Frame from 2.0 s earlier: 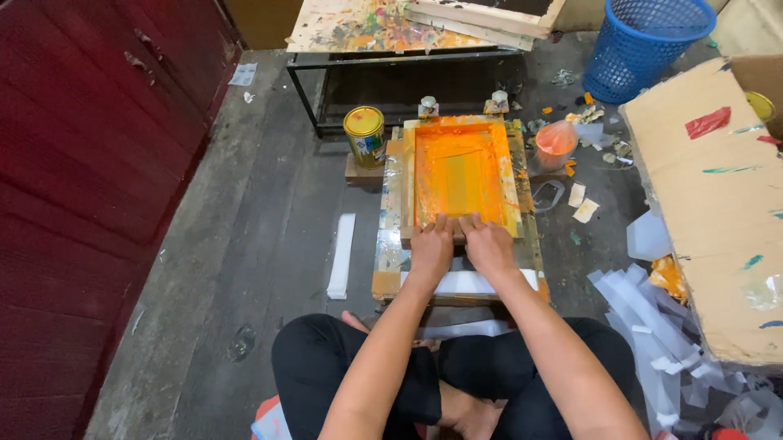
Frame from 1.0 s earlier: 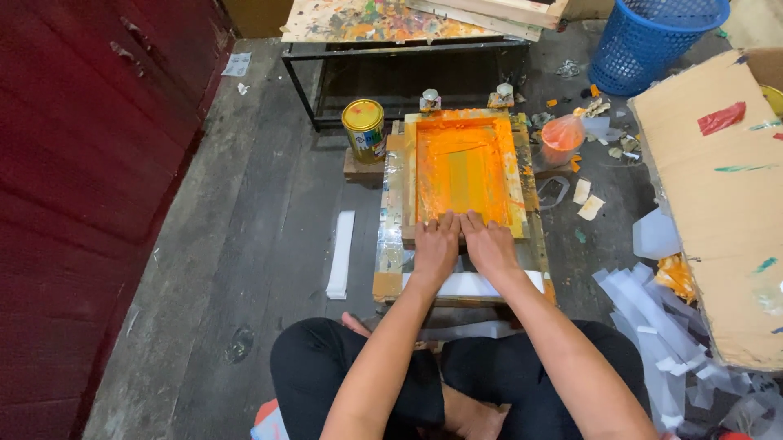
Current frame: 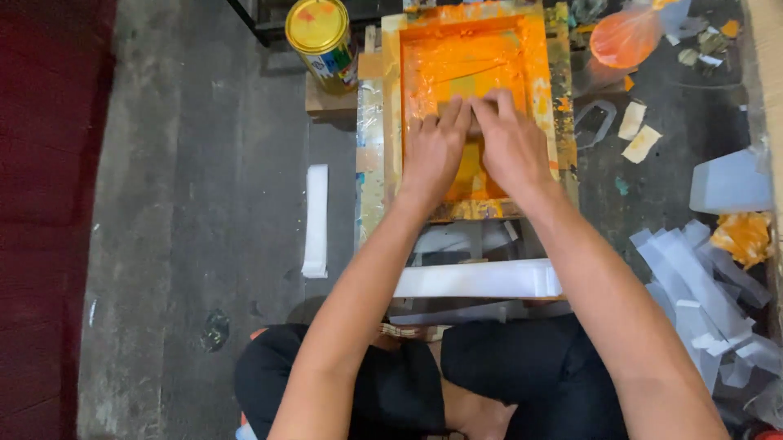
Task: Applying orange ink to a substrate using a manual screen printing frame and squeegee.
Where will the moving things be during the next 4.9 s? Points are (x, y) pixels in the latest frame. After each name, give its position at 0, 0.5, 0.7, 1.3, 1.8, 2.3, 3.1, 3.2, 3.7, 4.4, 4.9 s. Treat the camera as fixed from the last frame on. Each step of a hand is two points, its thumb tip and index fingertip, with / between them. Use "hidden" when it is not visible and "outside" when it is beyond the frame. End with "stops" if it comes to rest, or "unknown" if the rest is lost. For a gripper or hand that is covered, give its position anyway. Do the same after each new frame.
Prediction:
wooden squeegee: (473, 125) (467, 88) (469, 114) (472, 207) (473, 221) (471, 219) (471, 212) (472, 211) (468, 151) (465, 120) (469, 204)
left hand: (451, 123)/(466, 103) (443, 97)/(457, 67) (447, 118)/(457, 105) (446, 208)/(454, 205) (451, 220)/(456, 216) (452, 219)/(456, 212) (453, 216)/(459, 208) (455, 213)/(460, 209) (444, 156)/(454, 159) (441, 124)/(456, 121) (448, 209)/(459, 203)
right hand: (500, 137)/(474, 103) (477, 85)/(467, 63) (487, 116)/(469, 97) (501, 218)/(481, 212) (495, 230)/(479, 224) (489, 226)/(479, 221) (484, 211)/(471, 193) (482, 213)/(469, 195) (492, 156)/(469, 150) (491, 122)/(470, 124) (496, 215)/(477, 210)

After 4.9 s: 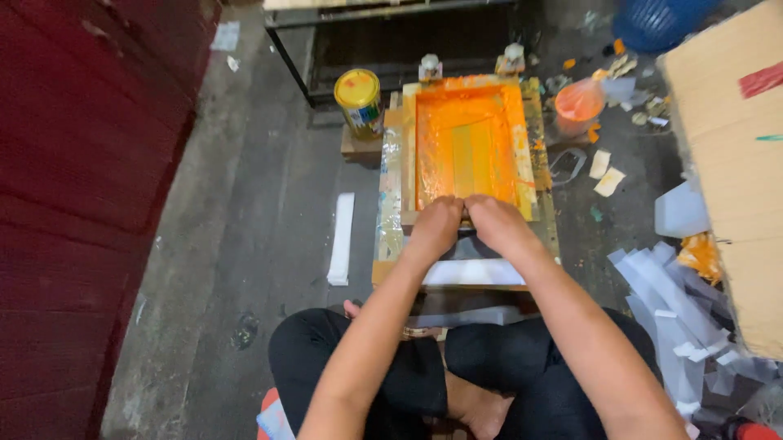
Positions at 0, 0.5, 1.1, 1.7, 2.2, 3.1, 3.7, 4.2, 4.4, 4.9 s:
wooden squeegee: (465, 213) (464, 218) (465, 218) (466, 215) (461, 210) (459, 134) (465, 207) (469, 219) stops
left hand: (449, 218)/(458, 214) (455, 223)/(461, 215) (455, 226)/(463, 207) (456, 221)/(463, 203) (449, 218)/(458, 206) (445, 136)/(454, 121) (449, 207)/(452, 211) (459, 225)/(459, 219) stops
right hand: (485, 219)/(471, 216) (475, 223)/(464, 204) (477, 226)/(465, 204) (478, 225)/(466, 204) (475, 214)/(463, 201) (472, 143)/(461, 120) (482, 210)/(468, 205) (481, 225)/(465, 207) stops

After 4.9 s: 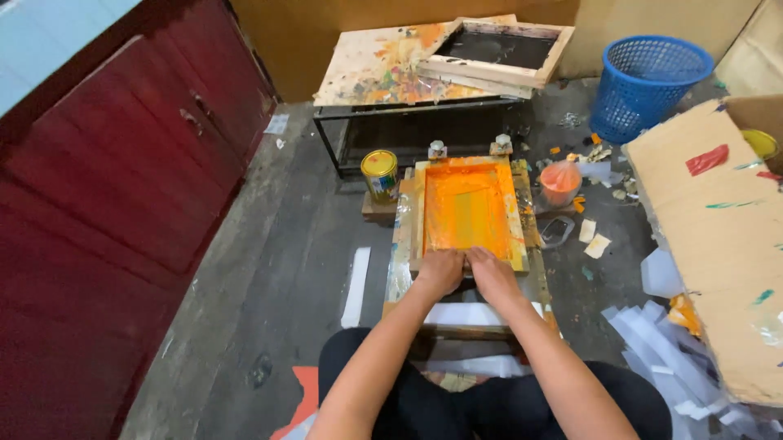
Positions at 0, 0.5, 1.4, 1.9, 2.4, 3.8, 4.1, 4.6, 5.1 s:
wooden squeegee: (466, 263) (462, 254) (461, 251) (457, 208) (459, 195) (461, 260) stops
left hand: (456, 267)/(455, 264) (458, 266)/(458, 249) (451, 253)/(457, 248) (448, 207)/(453, 196) (448, 196)/(453, 194) (450, 267)/(460, 255) stops
right hand: (477, 268)/(464, 254) (475, 262)/(465, 246) (473, 258)/(460, 242) (473, 216)/(460, 200) (469, 197)/(460, 193) (477, 272)/(463, 251) (477, 272)/(464, 251) (472, 266)/(463, 249) (471, 257)/(461, 244)

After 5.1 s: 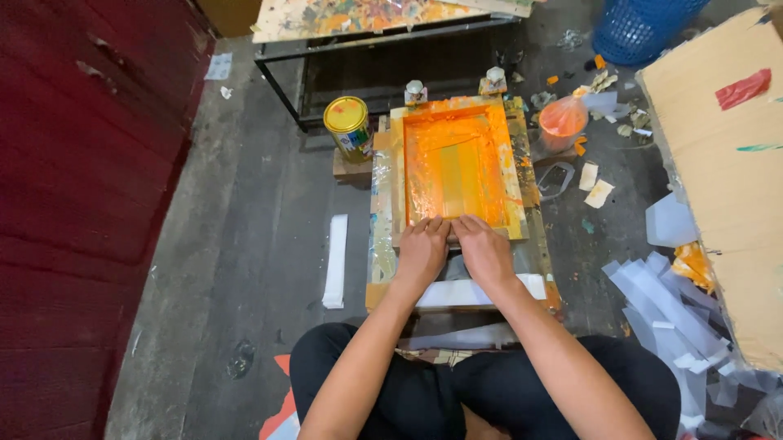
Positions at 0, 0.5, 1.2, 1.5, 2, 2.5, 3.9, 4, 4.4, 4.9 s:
wooden squeegee: (451, 233) (447, 214) (451, 154) (450, 190) (457, 235) (455, 236) (454, 227) (453, 227) (450, 222) (445, 150)
left hand: (443, 243)/(447, 227) (439, 225)/(443, 213) (439, 157)/(445, 146) (437, 197)/(448, 190) (448, 243)/(452, 236) (441, 250)/(451, 231) (437, 239)/(447, 212) (436, 238)/(448, 213) (436, 230)/(448, 214) (434, 158)/(440, 141)
right hand: (465, 235)/(452, 220) (464, 216)/(452, 211) (458, 154)/(450, 142) (463, 186)/(455, 193) (480, 241)/(461, 231) (476, 242)/(455, 221) (476, 243)/(458, 214) (478, 244)/(459, 214) (469, 223)/(451, 212) (463, 159)/(444, 142)

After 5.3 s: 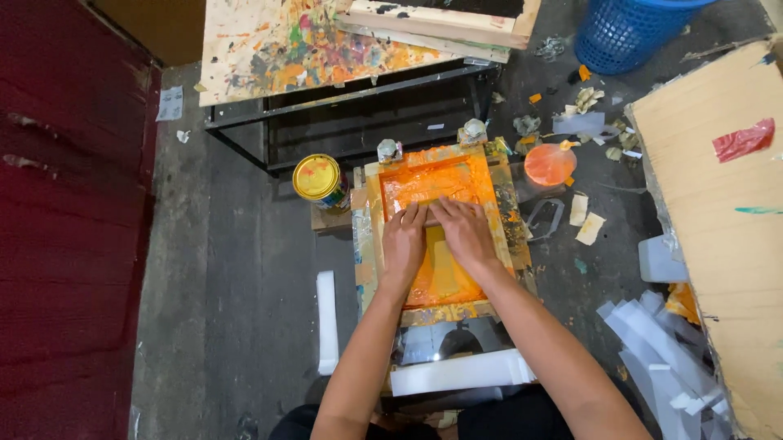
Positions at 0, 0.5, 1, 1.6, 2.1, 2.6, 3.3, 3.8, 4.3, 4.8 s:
wooden squeegee: (432, 215) (445, 287) (449, 317) (445, 329) (446, 327) (446, 320) (444, 291) (431, 217) (440, 268) (451, 310)
left hand: (418, 223)/(424, 207) (432, 295)/(440, 280) (437, 326)/(443, 311) (433, 332)/(439, 315) (434, 330)/(440, 313) (433, 328)/(441, 309) (424, 294)/(433, 297) (418, 221)/(423, 206) (428, 273)/(437, 264) (433, 316)/(444, 315)
right hand: (455, 225)/(430, 207) (460, 296)/(445, 279) (465, 327)/(448, 307) (454, 353)/(447, 316) (458, 346)/(449, 313) (464, 335)/(449, 307) (463, 298)/(446, 284) (453, 227)/(430, 209) (464, 283)/(439, 258) (470, 315)/(449, 300)

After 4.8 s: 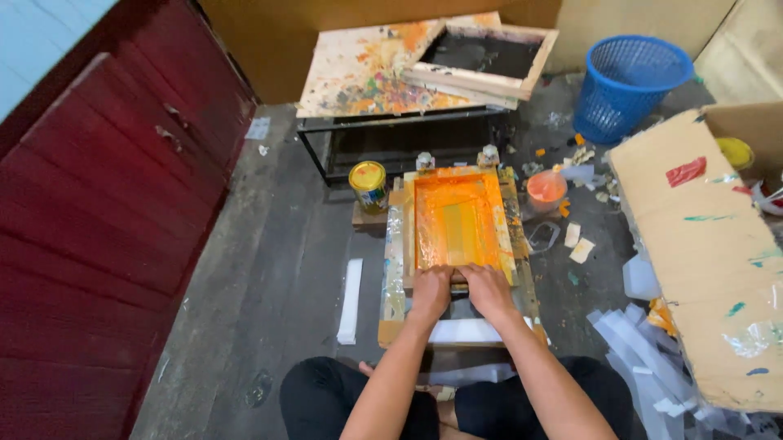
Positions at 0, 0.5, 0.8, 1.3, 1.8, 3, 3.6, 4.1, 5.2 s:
wooden squeegee: (458, 276) (457, 278) (455, 276) (454, 274) (453, 273) (453, 253) (450, 204) (455, 256) (457, 277)
left hand: (442, 279)/(451, 280) (446, 280)/(454, 272) (444, 277)/(452, 265) (443, 277)/(450, 265) (443, 277)/(450, 264) (442, 255)/(452, 245) (439, 202)/(448, 197) (443, 255)/(452, 252) (442, 280)/(452, 266)
right hand: (473, 282)/(457, 269) (474, 286)/(457, 267) (473, 284)/(457, 266) (469, 284)/(456, 266) (465, 284)/(455, 265) (469, 257)/(456, 246) (463, 213)/(453, 200) (469, 261)/(457, 253) (474, 284)/(460, 265)

